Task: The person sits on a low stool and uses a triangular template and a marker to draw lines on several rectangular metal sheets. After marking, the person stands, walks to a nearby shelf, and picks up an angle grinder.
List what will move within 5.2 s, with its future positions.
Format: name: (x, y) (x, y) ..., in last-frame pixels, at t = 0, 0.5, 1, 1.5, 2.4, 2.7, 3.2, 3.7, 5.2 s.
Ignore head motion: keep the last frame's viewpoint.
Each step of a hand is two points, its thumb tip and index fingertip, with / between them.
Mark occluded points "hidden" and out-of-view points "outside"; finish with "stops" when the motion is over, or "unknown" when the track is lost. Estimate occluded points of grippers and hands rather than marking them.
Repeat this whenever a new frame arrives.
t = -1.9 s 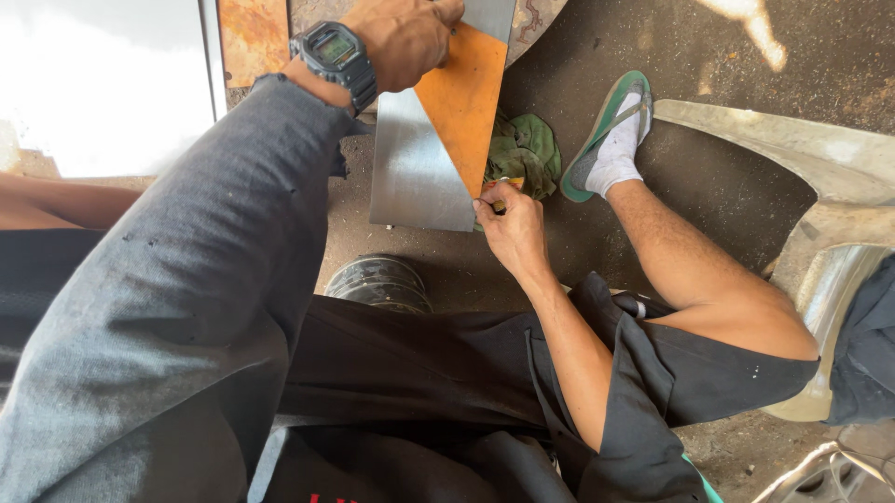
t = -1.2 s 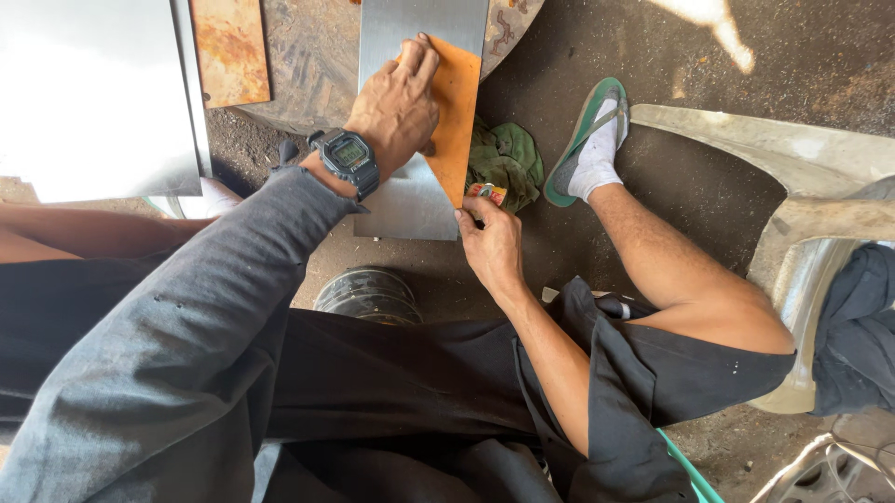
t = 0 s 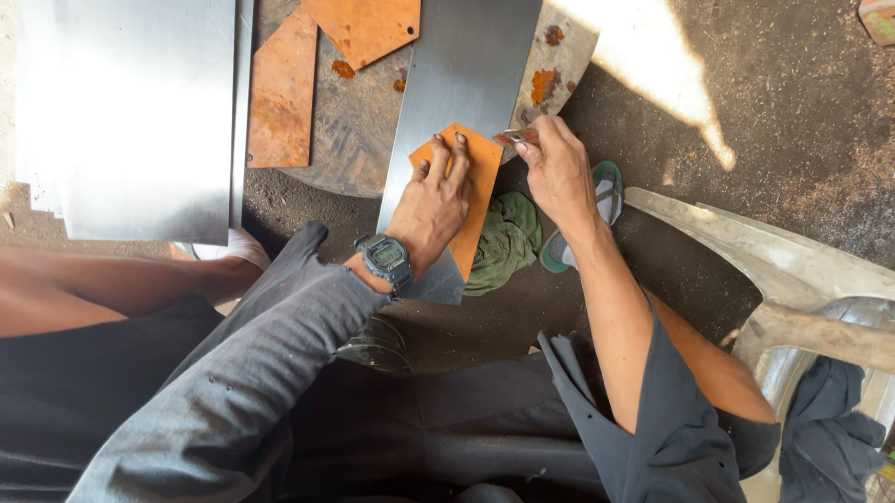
long narrow metal sheet: (459, 112) (459, 112) (459, 112) (459, 112) (459, 112) (459, 112) (466, 93) (458, 145) (447, 182)
narrow orange kite-shaped template: (468, 189) (468, 189) (468, 189) (468, 189) (468, 189) (468, 189) (464, 199) (447, 265) (447, 124)
yellow and red scribing tool: (517, 137) (461, 111) (483, 126) (423, 133) (437, 134) (521, 96) (492, 234) hidden (525, 156)
left hand: (442, 200)/(455, 167) (444, 200)/(450, 169) (443, 203)/(451, 174) (450, 211)/(456, 176) (449, 216)/(461, 186) (440, 210)/(450, 185) (410, 207)/(443, 170) (379, 145)/(409, 114) (400, 159)/(408, 134)
right hand: (520, 141)/(527, 137) (477, 124)/(483, 120) (489, 132)/(496, 128) (441, 129)/(436, 126) (443, 133)/(443, 134) (541, 89)/(531, 90) (466, 239)/(464, 229) (457, 307)/(455, 294) (481, 207)/(509, 154)

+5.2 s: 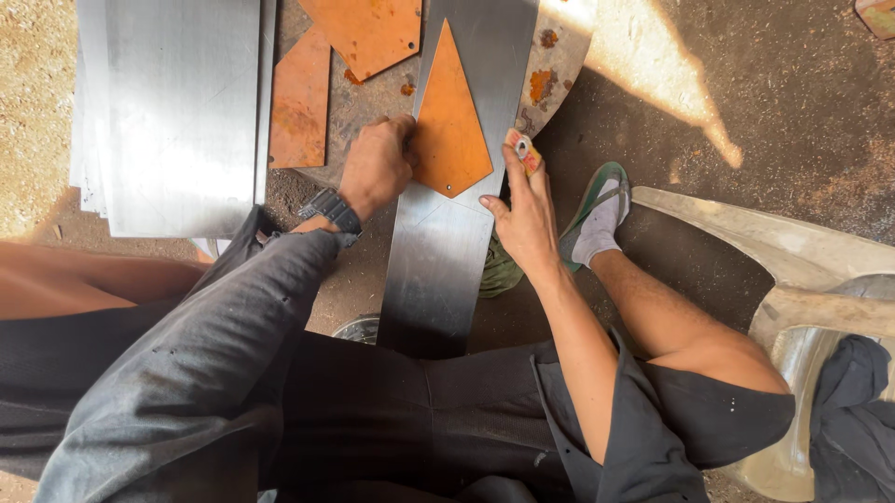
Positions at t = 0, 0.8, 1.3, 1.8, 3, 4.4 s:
right hand: (484, 199)/(508, 147) (474, 183)/(484, 140) stops

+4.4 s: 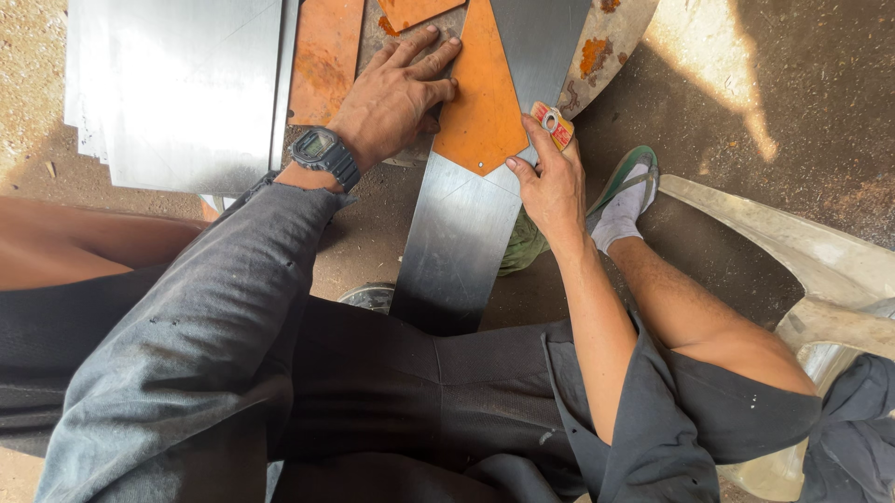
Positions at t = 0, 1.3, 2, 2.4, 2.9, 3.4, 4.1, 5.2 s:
yellow and red scribing tool: (552, 124) (552, 124) (482, 182) (474, 178) (466, 173) (509, 178) (547, 157) (571, 154)
left hand: (429, 122)/(451, 93) (439, 122)/(453, 98) (445, 119)/(480, 91) (448, 122)/(458, 108) (452, 120)/(461, 108) (450, 118)/(463, 100) (452, 117)/(470, 98) (442, 113)/(476, 95)
right hand: (507, 163)/(526, 117) (508, 163)/(526, 118) (488, 195)/(497, 196) (490, 190)/(488, 187) (481, 186)/(477, 181) (516, 190)/(523, 183) (534, 156)/(555, 142) (562, 141)/(583, 134)

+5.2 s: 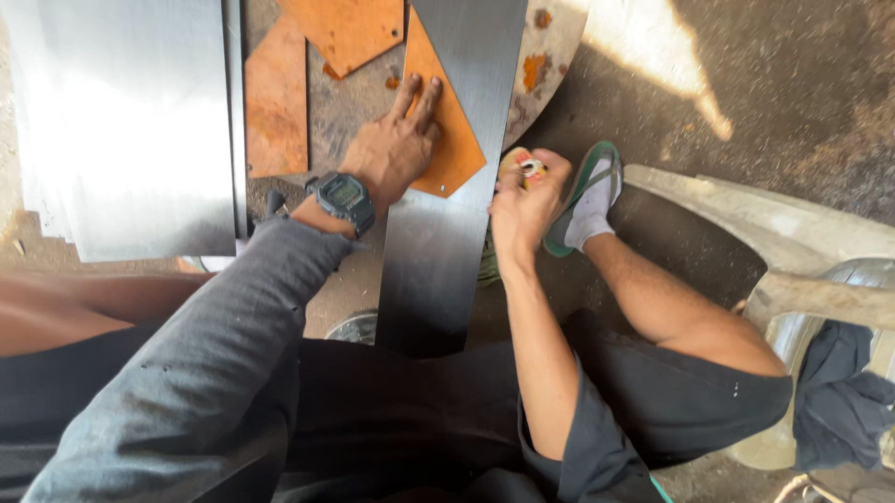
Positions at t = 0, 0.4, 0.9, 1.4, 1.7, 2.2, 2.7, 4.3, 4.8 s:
long narrow metal sheet: (447, 170) (447, 170) (447, 170) (447, 170) (447, 170) (447, 170) (451, 147) (526, 109) (560, 65)
narrow orange kite-shaped template: (438, 123) (438, 123) (438, 123) (438, 123) (438, 123) (438, 123) (432, 134) (320, 127) (320, 127)
yellow and red scribing tool: (526, 168) (510, 144) (489, 134) outside (429, 6) (540, 175) hidden hidden (733, 56)
left hand: (397, 144)/(428, 123) (402, 150)/(432, 128) (397, 153)/(430, 123) (408, 154)/(431, 130) (409, 152)/(431, 126) (397, 147)/(428, 125) (393, 164)/(428, 135) (365, 9)/outside (432, 5)/outside
right hand: (515, 158)/(534, 148) (506, 152)/(522, 147) (490, 144)/(501, 138) (431, 14)/(440, 2) (434, 20)/(445, 8) (533, 179)/(545, 166) (476, 250)/(475, 253) (560, 185)/(551, 190) (725, 93)/(737, 85)

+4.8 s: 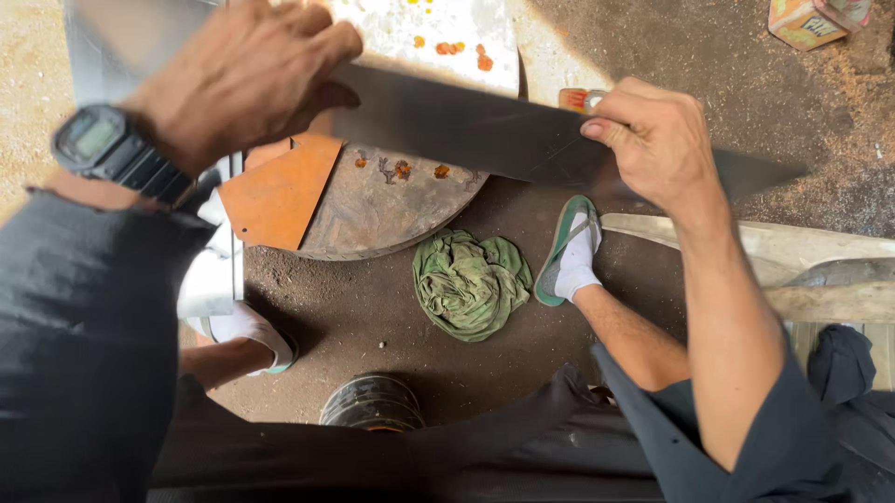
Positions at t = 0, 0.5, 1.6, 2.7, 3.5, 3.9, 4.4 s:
long narrow metal sheet: (454, 126) (461, 112) (433, 155) (436, 154) (425, 163) stops
wide orange kite-shaped template: (268, 148) (268, 148) (300, 103) (335, 67) (410, 177) stops
yellow and red scribing tool: (582, 101) hidden hidden hidden (490, 194) stops
left hand: (345, 98)/(339, 59) (349, 149)/(335, 158) (314, 139)/(266, 111) (326, 94)/(304, 77) (383, 217)/(393, 166) (389, 222)/(399, 172) (380, 220)/(400, 174)

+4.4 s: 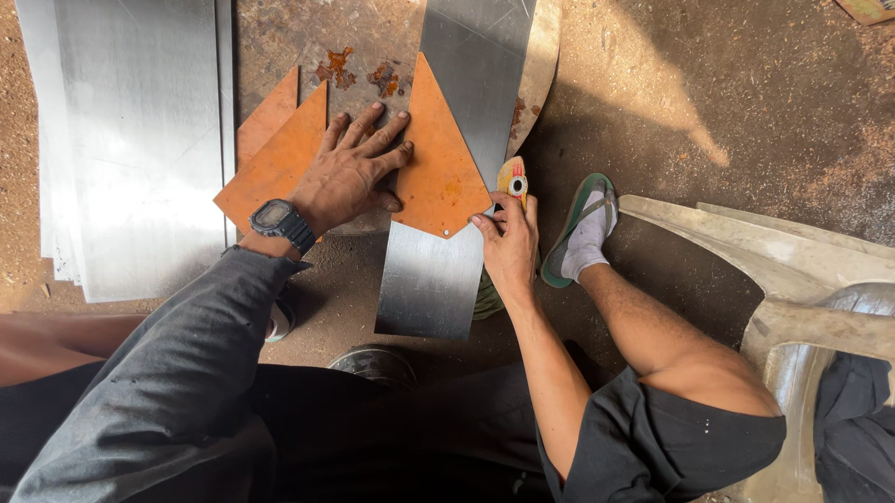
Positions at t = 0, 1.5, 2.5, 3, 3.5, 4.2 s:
left hand: (390, 200)/(417, 149) (393, 206)/(417, 153) (393, 210)/(415, 152) (402, 208)/(414, 151) (411, 217)/(413, 164) (410, 218)/(407, 167)

